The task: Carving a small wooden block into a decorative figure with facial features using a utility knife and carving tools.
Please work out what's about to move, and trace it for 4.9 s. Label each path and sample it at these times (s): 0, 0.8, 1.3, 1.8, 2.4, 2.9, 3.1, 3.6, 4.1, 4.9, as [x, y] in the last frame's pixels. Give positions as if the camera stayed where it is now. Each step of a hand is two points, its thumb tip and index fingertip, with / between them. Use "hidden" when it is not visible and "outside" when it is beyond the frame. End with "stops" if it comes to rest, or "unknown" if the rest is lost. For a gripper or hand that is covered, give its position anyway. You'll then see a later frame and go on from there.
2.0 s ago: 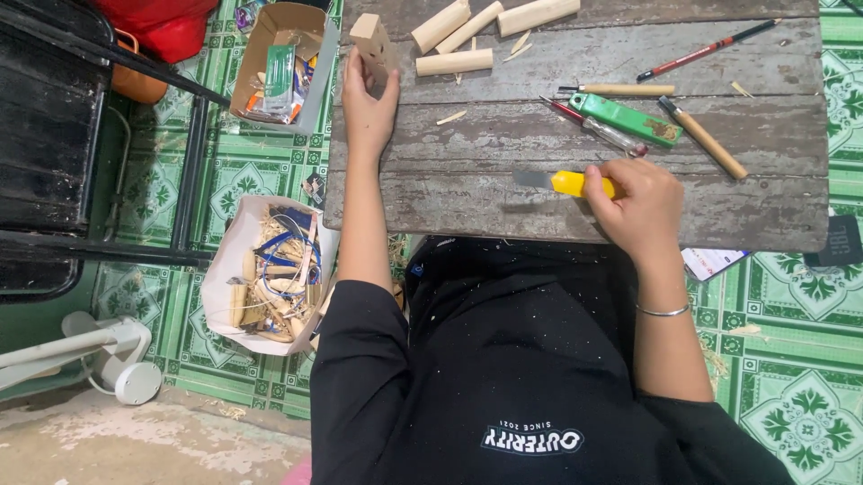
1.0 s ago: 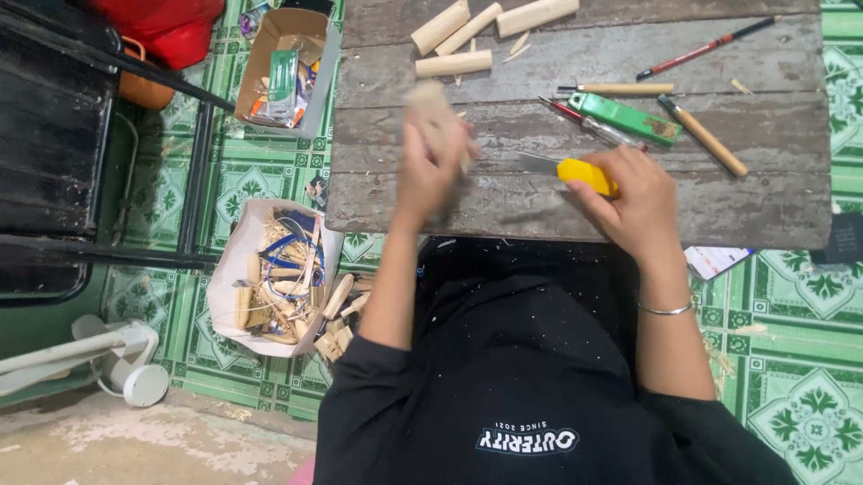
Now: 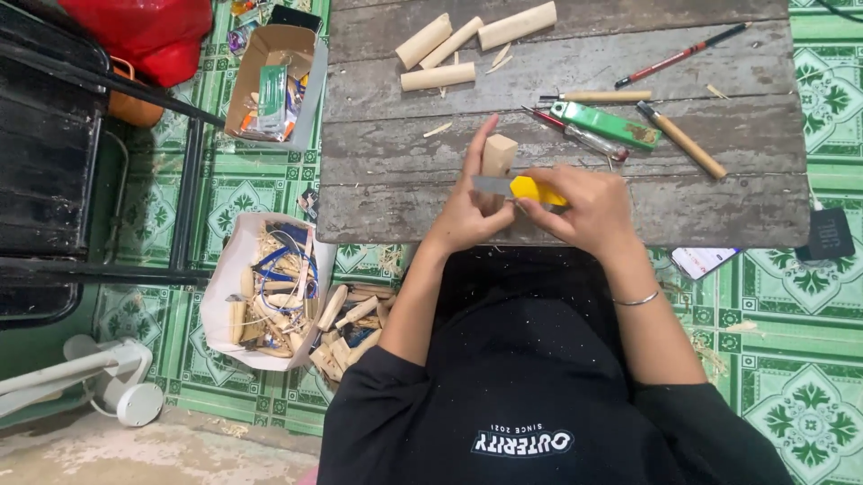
left hand: [514, 201]/[492, 110] [523, 195]/[502, 123] [523, 193]/[500, 122] [521, 192]/[502, 125] [524, 195]/[505, 129] [525, 191]/[501, 127] [523, 189]/[499, 125] [525, 201]/[489, 114] stops

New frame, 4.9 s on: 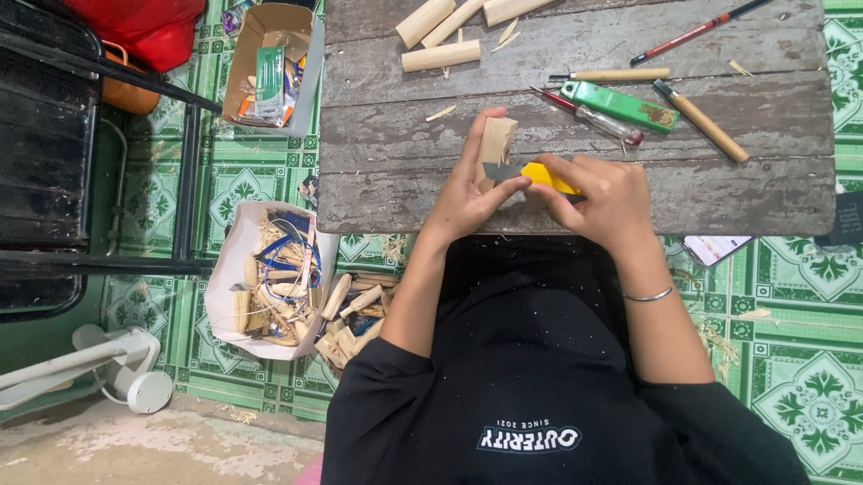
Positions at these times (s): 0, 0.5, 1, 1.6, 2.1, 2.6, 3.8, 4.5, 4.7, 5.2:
wooden block with dark knots: [494, 152] [492, 154] [488, 152] [481, 148] [476, 151] [480, 156] [476, 158] [488, 154] [487, 153] [486, 165]
yellow utility knife: [543, 176] [544, 174] [545, 173] [535, 172] [526, 177] [531, 179] [533, 184] [531, 181] [532, 179] [532, 188]
left hand: [530, 178]/[499, 97] [531, 175]/[500, 101] [529, 175]/[492, 95] [525, 181]/[473, 91] [518, 183]/[475, 93] [520, 196]/[476, 94] [448, 132]/[486, 118] [531, 190]/[471, 99] [530, 189]/[471, 99] [532, 206]/[481, 116]

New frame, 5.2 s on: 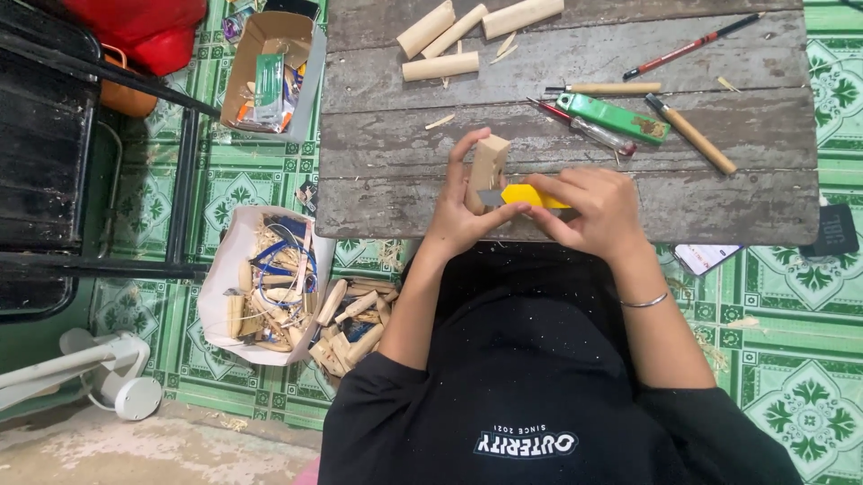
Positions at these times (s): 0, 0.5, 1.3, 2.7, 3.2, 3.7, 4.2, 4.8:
left hand: [530, 214]/[482, 127] [526, 207]/[486, 132] [528, 209]/[482, 122] [528, 209]/[467, 108] [526, 211]/[480, 120] [526, 205]/[479, 119] [525, 198]/[473, 117] [523, 199]/[458, 113]

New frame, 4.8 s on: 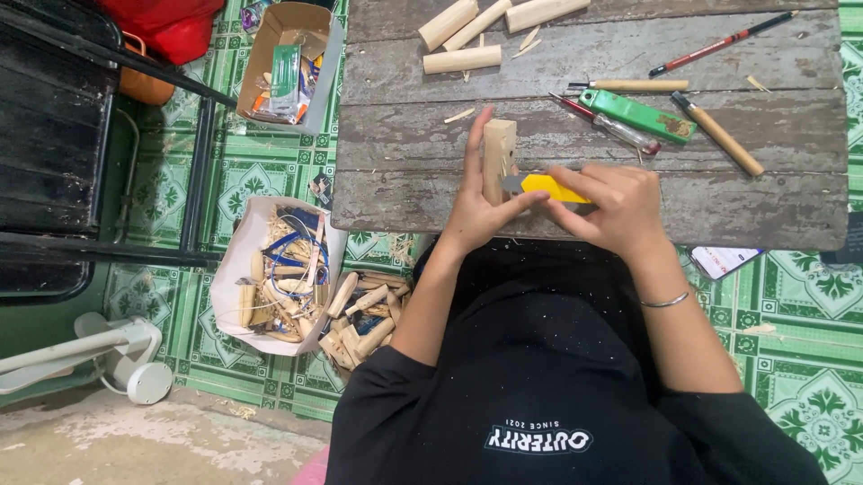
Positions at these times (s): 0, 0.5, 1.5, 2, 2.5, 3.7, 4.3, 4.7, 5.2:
wooden block with dark knots: [498, 160] [501, 165] [500, 165] [484, 176] [475, 180] [501, 179] stops
yellow utility knife: [550, 189] [548, 200] [550, 189] [583, 191] [588, 171] [552, 186] stops
left hand: [543, 194]/[480, 104] [546, 214]/[490, 111] [547, 200]/[493, 113] [469, 189]/[484, 115] [452, 192]/[486, 119] [505, 199]/[511, 126] [523, 193]/[512, 117] stops
right hand: [544, 198]/[548, 174] [546, 209]/[545, 185] [546, 200]/[548, 175] [562, 203]/[574, 178] [573, 179]/[586, 159] [539, 197]/[556, 174] stops

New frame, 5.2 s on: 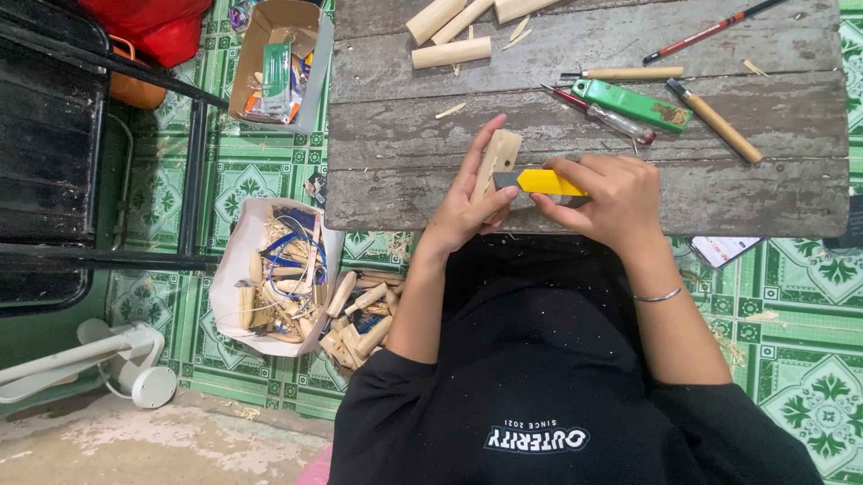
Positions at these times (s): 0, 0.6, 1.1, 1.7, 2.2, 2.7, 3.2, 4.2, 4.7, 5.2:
yellow utility knife: [546, 182] [546, 185] [545, 186] [545, 187] [544, 186] [546, 187] [544, 188] [564, 171] [572, 155] [552, 185]
left hand: [518, 191]/[501, 112] [520, 190]/[504, 119] [521, 191]/[499, 115] [525, 189]/[499, 108] [529, 191]/[502, 117] [532, 189]/[501, 116] [523, 207]/[496, 127] [479, 178]/[494, 144] [518, 197]/[493, 137] [517, 195]/[496, 124]
right hand: [531, 194]/[550, 169] [537, 195]/[546, 174] [531, 200]/[546, 174] [531, 201]/[549, 174] [535, 199]/[542, 174] [541, 198]/[543, 176] [533, 200]/[543, 176] [547, 184]/[565, 161] [560, 168]/[580, 151] [540, 196]/[548, 169]

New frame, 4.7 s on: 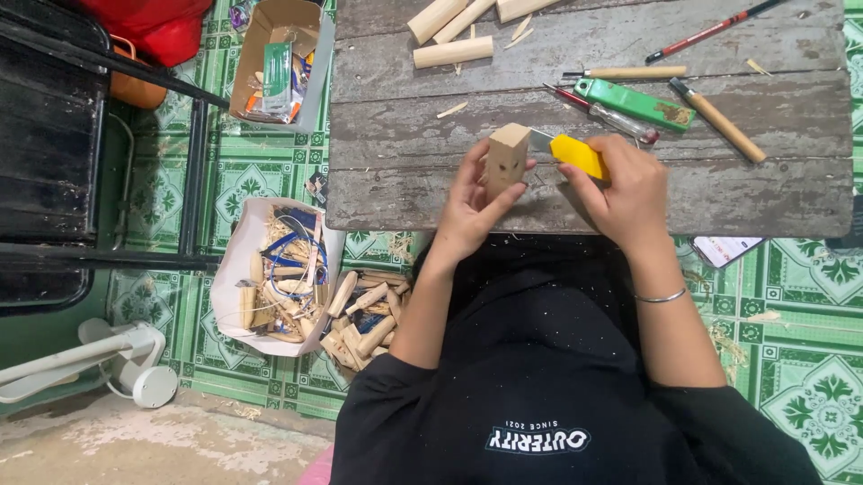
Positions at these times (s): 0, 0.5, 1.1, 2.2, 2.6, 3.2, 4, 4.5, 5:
yellow utility knife: [574, 155] [555, 185] [548, 195] [550, 192] [550, 189] [551, 185] [552, 178] [551, 182] [548, 194]
left hand: [520, 197]/[495, 137] [519, 194]/[499, 123] [534, 199]/[517, 125] [535, 199]/[505, 127] [536, 197]/[503, 126] [535, 193]/[501, 125] [534, 179]/[495, 121] [535, 185]/[495, 114] [541, 200]/[496, 109]
right hand: [563, 168]/[583, 150] [542, 196]/[551, 169] [535, 210]/[543, 182] [540, 201]/[544, 174] [540, 198]/[544, 172] [539, 194]/[545, 169] [542, 187]/[546, 159] [534, 193]/[540, 166] [534, 205]/[540, 179]

